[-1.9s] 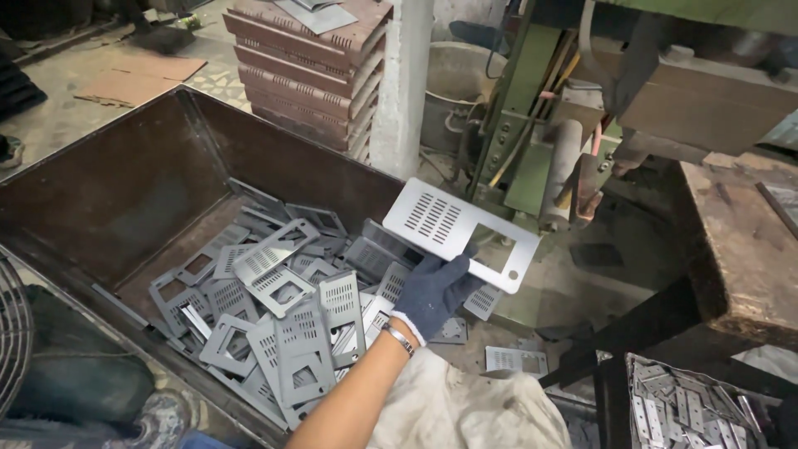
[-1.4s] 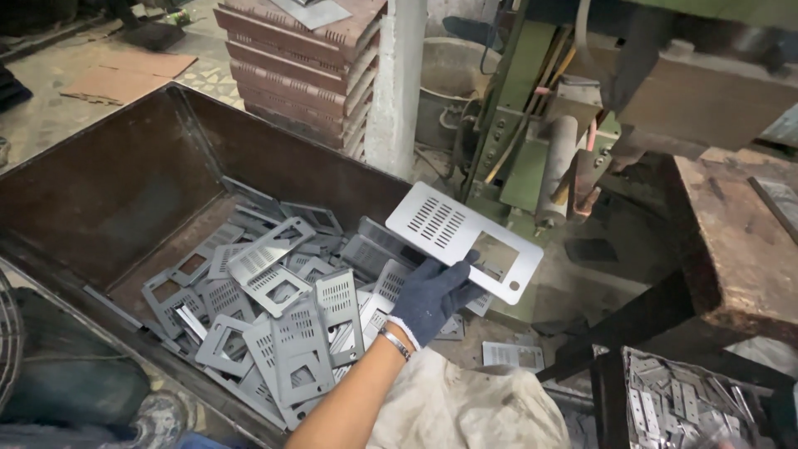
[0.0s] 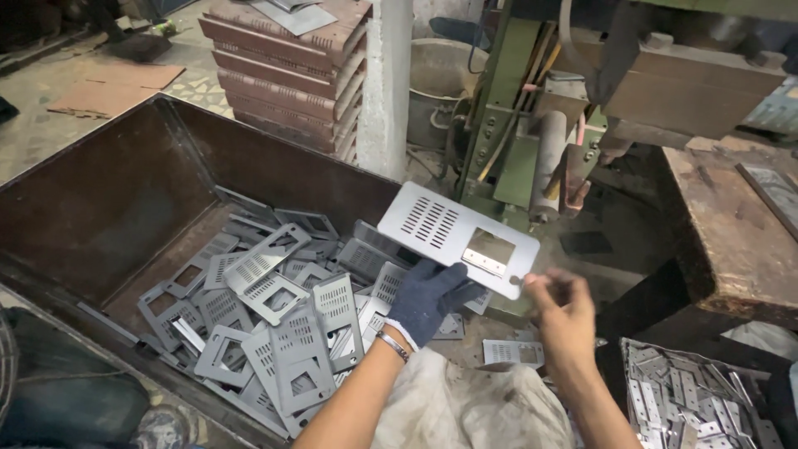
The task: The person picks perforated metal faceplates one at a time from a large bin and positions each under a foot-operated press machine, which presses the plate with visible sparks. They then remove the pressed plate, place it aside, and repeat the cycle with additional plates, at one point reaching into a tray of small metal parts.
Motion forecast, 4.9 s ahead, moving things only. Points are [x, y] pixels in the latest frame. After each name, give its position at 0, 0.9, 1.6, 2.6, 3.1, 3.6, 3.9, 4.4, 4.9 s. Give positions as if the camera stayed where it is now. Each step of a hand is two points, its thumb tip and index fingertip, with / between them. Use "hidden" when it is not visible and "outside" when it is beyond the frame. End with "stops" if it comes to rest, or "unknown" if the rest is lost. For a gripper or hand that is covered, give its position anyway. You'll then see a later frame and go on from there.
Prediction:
perforated metal faceplate: [458, 239] [466, 243] [472, 239] [561, 152] [560, 154] [559, 156] [569, 154] stops
small metal hinge: [484, 262] [492, 268] [500, 269] [592, 174] [596, 182] [595, 178] stops
left hand: [459, 269]/[461, 255] [457, 267]/[462, 262] [463, 269]/[470, 263] [555, 168]/[552, 168] [555, 167]/[553, 170] [523, 154]/[521, 151] [533, 157]/[527, 155] stops
right hand: [529, 276]/[541, 267] [523, 292]/[519, 293] [531, 298]/[526, 293] [630, 192]/[631, 196] [630, 193]/[628, 196] [635, 193]/[632, 196] [642, 200]/[637, 201] stops

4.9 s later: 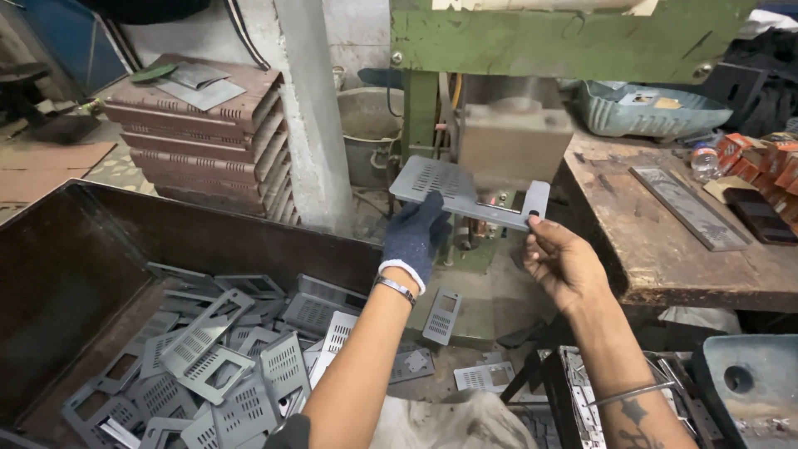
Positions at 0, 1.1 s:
perforated metal faceplate: [468, 195] [447, 188]
small metal hinge: [497, 208] [473, 202]
left hand: [438, 201]/[433, 198] [410, 195]/[412, 192]
right hand: [537, 222]/[535, 224] [508, 214]/[507, 214]

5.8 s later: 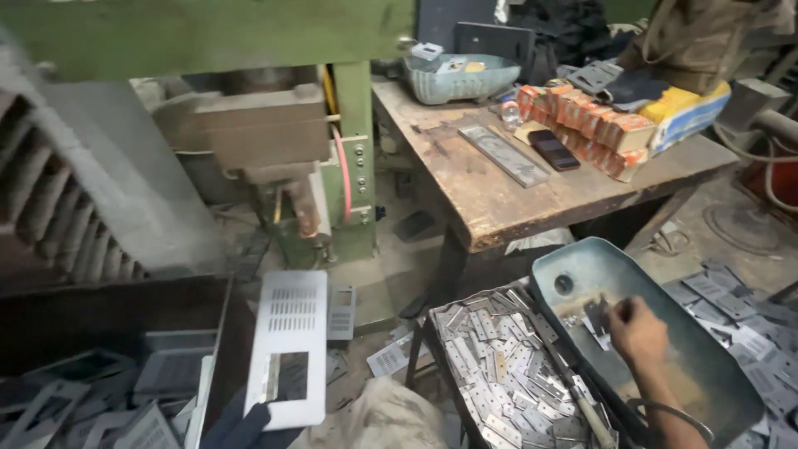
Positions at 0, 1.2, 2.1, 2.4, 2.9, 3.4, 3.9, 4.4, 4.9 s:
perforated metal faceplate: [289, 348] [277, 299] [281, 298] [279, 300] [345, 311] [298, 206] [300, 207] [291, 200] [292, 201]
small metal hinge: [273, 375] [247, 334] [247, 333] [246, 334] [307, 336] [269, 225] [267, 226] [265, 226] [262, 219]
small square metal cover plate: [597, 317] [284, 330] [282, 330] [281, 331] [344, 338] [303, 226] [312, 223] [300, 224] [300, 216]
left hand: [263, 402]/[268, 380] [245, 360]/[259, 335] [243, 359]/[260, 337] [243, 359]/[260, 337] [302, 355]/[314, 333] [278, 248]/[290, 233] [280, 238]/[289, 230] [268, 254]/[271, 235] [267, 237]/[273, 222]
right hand: [605, 311]/[617, 312] [297, 310]/[311, 290] [299, 308]/[308, 296] [300, 307]/[309, 298] [364, 316]/[365, 311] [334, 198]/[339, 197] [329, 193]/[333, 195] [331, 195]/[334, 193] [332, 183]/[333, 183]

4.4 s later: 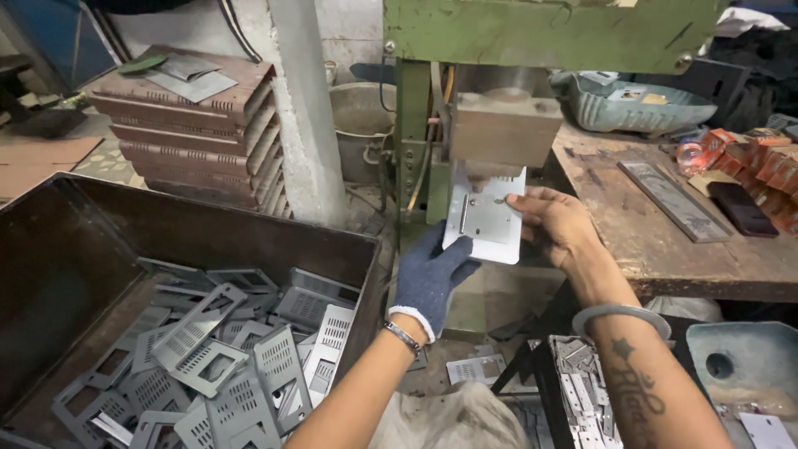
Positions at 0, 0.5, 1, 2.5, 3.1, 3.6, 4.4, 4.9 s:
perforated metal faceplate: [487, 197] [485, 198] [483, 195] [521, 220] [533, 243] [522, 253] [272, 376] [272, 376]
small metal hinge: [466, 215] [464, 207] [462, 208] [481, 234] [485, 249] [469, 260] hidden hidden
small square metal cover plate: [490, 221] [490, 213] [489, 209] [503, 248] [504, 271] [488, 286] [269, 385] [269, 385]
left hand: [465, 240]/[466, 223] [467, 225]/[469, 213] [461, 227]/[464, 216] [458, 260]/[461, 236] [456, 267]/[462, 245] [470, 263]/[461, 252] [297, 301]/[289, 291] [309, 380]/[269, 373]
right hand: [516, 201]/[516, 200] [516, 190]/[515, 190] [516, 190]/[516, 190] [545, 219]/[541, 216] [551, 255]/[545, 242] [530, 267]/[530, 258] unknown

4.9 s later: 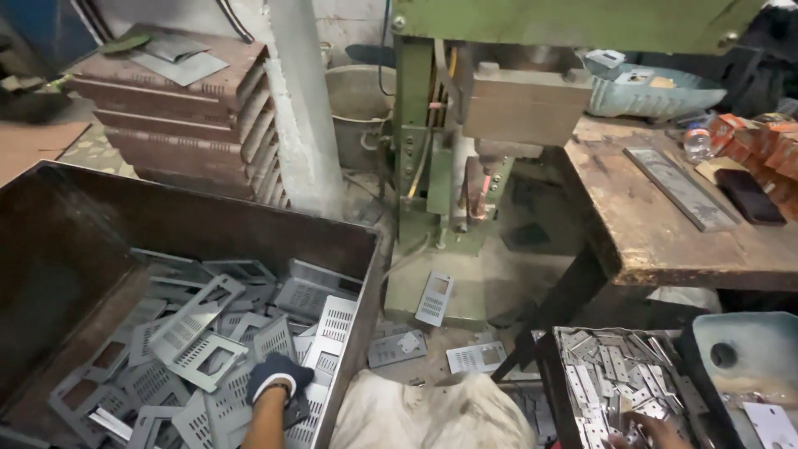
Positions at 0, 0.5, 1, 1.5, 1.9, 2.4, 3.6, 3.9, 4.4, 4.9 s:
perforated metal faceplate: [279, 362] [227, 267] [313, 244] [415, 269] [419, 267] [407, 264] [414, 262] [421, 252] [448, 210] [471, 173]
small metal hinge: hidden hidden [618, 369] [479, 268] [446, 290] [437, 285] [444, 284] [451, 274] [474, 230] [495, 185]
left hand: [313, 368]/[272, 360] [252, 290]/[253, 272] [333, 264]/[333, 241] [426, 296]/[433, 277] [424, 300]/[430, 284] [413, 290]/[417, 275] [410, 287]/[413, 270] [414, 278]/[421, 263] [432, 233]/[436, 221] [460, 184]/[466, 179]
right hand: [612, 433]/[629, 416] [616, 415]/[633, 409] [633, 378]/[636, 374] [488, 280]/[489, 269] [457, 298]/[454, 286] [475, 295]/[492, 286] [472, 306]/[467, 297] [486, 299]/[480, 293] [508, 258]/[502, 248] [527, 202]/[533, 205]

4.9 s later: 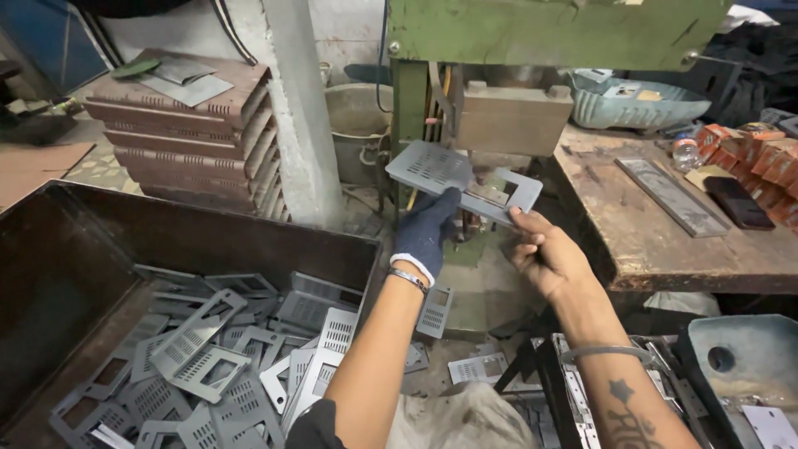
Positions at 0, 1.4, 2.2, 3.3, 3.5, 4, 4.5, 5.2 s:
perforated metal faceplate: [464, 183] [474, 186] [475, 195] [452, 188] [454, 184] [415, 311] [439, 313] [483, 316]
small metal hinge: [487, 195] [487, 197] [496, 208] hidden hidden [410, 337] [429, 337] [463, 336]
small square metal cover plate: [768, 427] [768, 427] [768, 427] [768, 427] [768, 427] [768, 427] [791, 426] [550, 334]
left hand: [454, 194]/[459, 190] [434, 178]/[436, 177] [442, 181]/[445, 184] [422, 167]/[431, 173] [421, 169]/[431, 181] [392, 305]/[403, 297] unknown
right hand: [518, 210]/[524, 213] [516, 215]/[524, 225] [525, 227]/[528, 236] [517, 236]/[513, 248] [594, 292]/[590, 299] outside [762, 441]/outside [560, 330]/[561, 320]

